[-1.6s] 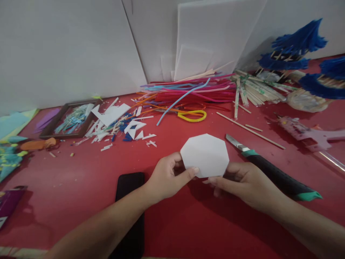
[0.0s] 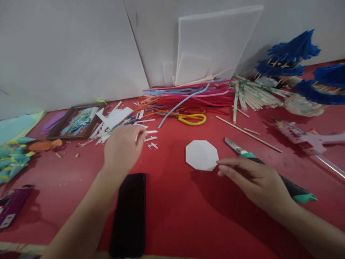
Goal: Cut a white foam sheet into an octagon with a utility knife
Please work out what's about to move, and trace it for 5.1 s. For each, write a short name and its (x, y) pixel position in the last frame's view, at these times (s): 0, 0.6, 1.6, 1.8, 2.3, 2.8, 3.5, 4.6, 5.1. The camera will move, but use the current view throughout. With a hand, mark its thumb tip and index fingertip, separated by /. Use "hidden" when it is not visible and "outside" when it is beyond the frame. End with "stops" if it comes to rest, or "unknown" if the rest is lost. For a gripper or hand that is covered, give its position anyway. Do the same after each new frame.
white foam octagon: (202, 155) (202, 156) (202, 182) (202, 181) (201, 181) (202, 181) (203, 181) (197, 184) (197, 184)
black and green utility knife: (269, 172) (269, 172) (254, 215) (255, 214) (254, 215) (250, 213) (259, 227) (293, 202) (291, 201)
left hand: (146, 134)/(146, 134) (226, 211)/(223, 165) (210, 210)/(210, 190) (212, 208)/(211, 188) (215, 212)/(211, 182) (210, 209)/(211, 182) (212, 208)/(211, 179) (226, 179)/(219, 175) (142, 131)/(148, 130)
right hand: (220, 166)/(214, 165) (243, 161)/(249, 154) (232, 191)/(216, 177) (231, 191)/(216, 178) (232, 191)/(217, 181) (231, 189)/(213, 177) (240, 203)/(218, 184) (280, 180)/(275, 176) (279, 180)/(276, 177)

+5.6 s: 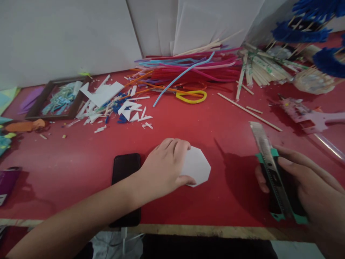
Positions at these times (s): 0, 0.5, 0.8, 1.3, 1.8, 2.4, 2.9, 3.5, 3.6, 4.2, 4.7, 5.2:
white foam octagon: (192, 165) (190, 141) (194, 139) (201, 136) (200, 126) (202, 126) (189, 153) (194, 154) stops
black and green utility knife: (274, 175) (231, 141) (234, 140) (234, 136) (233, 139) (235, 134) (237, 142) (233, 158) (233, 163) stops
left hand: (193, 182)/(191, 153) (189, 136)/(175, 131) (189, 133)/(168, 130) (193, 133)/(178, 128) (184, 126)/(180, 115) (193, 141)/(180, 130) (190, 141)/(192, 128) (203, 178)/(202, 152) (207, 182)/(201, 152) (204, 175)/(202, 149) (204, 175)/(202, 149) (201, 172)/(202, 149)
right hand: (263, 157)/(260, 153) (214, 128)/(216, 128) (216, 132)/(218, 125) (217, 133)/(220, 122) (212, 137)/(218, 125) (216, 129)/(224, 125) (223, 128)/(223, 130) (222, 152)/(216, 142) (222, 157)/(213, 146) (221, 158)/(204, 146) (220, 158)/(204, 146) (223, 156)/(202, 146)

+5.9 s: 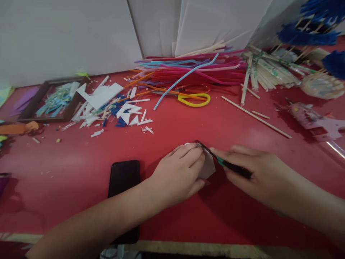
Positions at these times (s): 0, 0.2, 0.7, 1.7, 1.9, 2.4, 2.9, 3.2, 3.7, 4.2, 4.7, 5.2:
white foam octagon: (197, 161) (198, 162) (197, 161) (193, 170) (193, 170) (193, 170) (194, 170) (194, 170) (196, 166) (199, 170) stops
black and green utility knife: (240, 172) (242, 174) (262, 197) (250, 152) (252, 151) (250, 151) (251, 151) (247, 153) (244, 173) (251, 189) stops
left hand: (204, 182)/(206, 157) (204, 181)/(205, 156) (208, 182)/(207, 155) (202, 144)/(208, 143) (204, 141)/(204, 144) (144, 107)/(151, 111) (189, 198)/(200, 155) (196, 199)/(197, 159) (196, 186)/(207, 164) (207, 196)/(209, 165) (210, 196)/(211, 166) (209, 195)/(211, 167)
right hand: (226, 163)/(205, 152) (230, 165)/(208, 158) (249, 187)/(225, 171) (231, 138)/(222, 125) (232, 135)/(223, 125) (231, 139)/(221, 126) (231, 139)/(220, 126) (228, 141)/(217, 126) (230, 161)/(213, 140) (242, 180)/(220, 162) stops

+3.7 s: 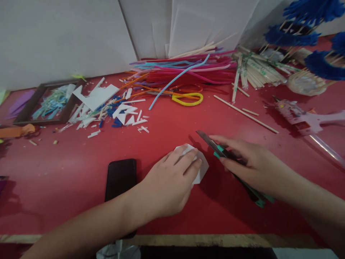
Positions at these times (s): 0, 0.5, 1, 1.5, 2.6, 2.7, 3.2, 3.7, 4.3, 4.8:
black and green utility knife: (234, 168) (241, 182) (241, 183) (241, 184) (240, 190) (240, 190) (240, 191) (240, 188) (239, 190) (238, 191)
left hand: (190, 182)/(200, 161) (201, 191)/(202, 161) (203, 191)/(204, 162) (203, 190)/(204, 163) (201, 187)/(203, 164) (201, 186)/(204, 165) (201, 185)/(204, 164) (203, 188)/(203, 164) (203, 187)/(204, 163) (200, 186)/(204, 163)
right hand: (222, 156)/(206, 138) (233, 174)/(212, 158) (232, 174)/(211, 159) (232, 175)/(210, 159) (232, 180)/(211, 164) (232, 181)/(211, 163) (231, 180)/(212, 162) (232, 179)/(214, 160) (231, 180)/(212, 163) (231, 181)/(210, 163)

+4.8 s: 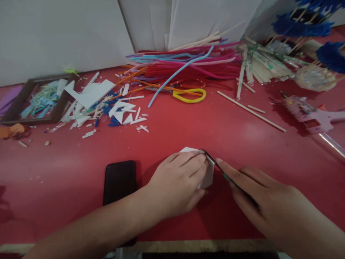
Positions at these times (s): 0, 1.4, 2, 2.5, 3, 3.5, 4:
black and green utility knife: (245, 194) (259, 211) (268, 220) (261, 190) (250, 184) (243, 184) (242, 185)
small white foam sliver: hidden hidden (212, 155) (217, 146) (222, 145) stops
left hand: (203, 188)/(207, 164) (207, 187)/(210, 160) (196, 186)/(209, 166) (207, 187)/(189, 158) (201, 187)/(203, 162) (205, 189)/(203, 158) (203, 189)/(202, 159)
right hand: (237, 183)/(214, 164) (250, 195)/(223, 171) (258, 205)/(231, 174) (251, 180)/(231, 160) (240, 174)/(219, 153) (233, 175)/(212, 155) (232, 175)/(211, 157)

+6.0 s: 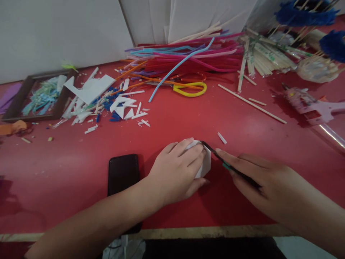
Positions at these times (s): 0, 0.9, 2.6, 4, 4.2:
black and green utility knife: (244, 178) (243, 177) hidden (255, 180) (255, 180)
small white foam sliver: hidden hidden (208, 136) (177, 124) (176, 123)
left hand: (204, 177)/(203, 152) (204, 177)/(203, 152) (215, 184)/(216, 142) (200, 152)/(179, 126) (199, 150)/(175, 125)

